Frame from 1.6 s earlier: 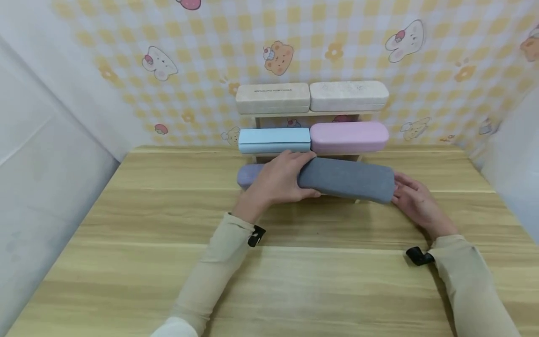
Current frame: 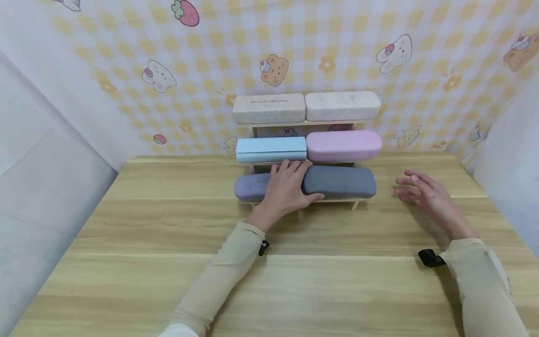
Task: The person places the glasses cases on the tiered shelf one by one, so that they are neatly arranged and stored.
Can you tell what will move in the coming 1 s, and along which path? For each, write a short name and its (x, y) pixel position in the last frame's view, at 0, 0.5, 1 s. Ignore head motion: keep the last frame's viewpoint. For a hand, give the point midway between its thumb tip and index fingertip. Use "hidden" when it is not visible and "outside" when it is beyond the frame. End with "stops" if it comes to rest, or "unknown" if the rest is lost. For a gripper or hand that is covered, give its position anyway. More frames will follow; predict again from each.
right hand: (407, 175) (402, 179) (399, 183)

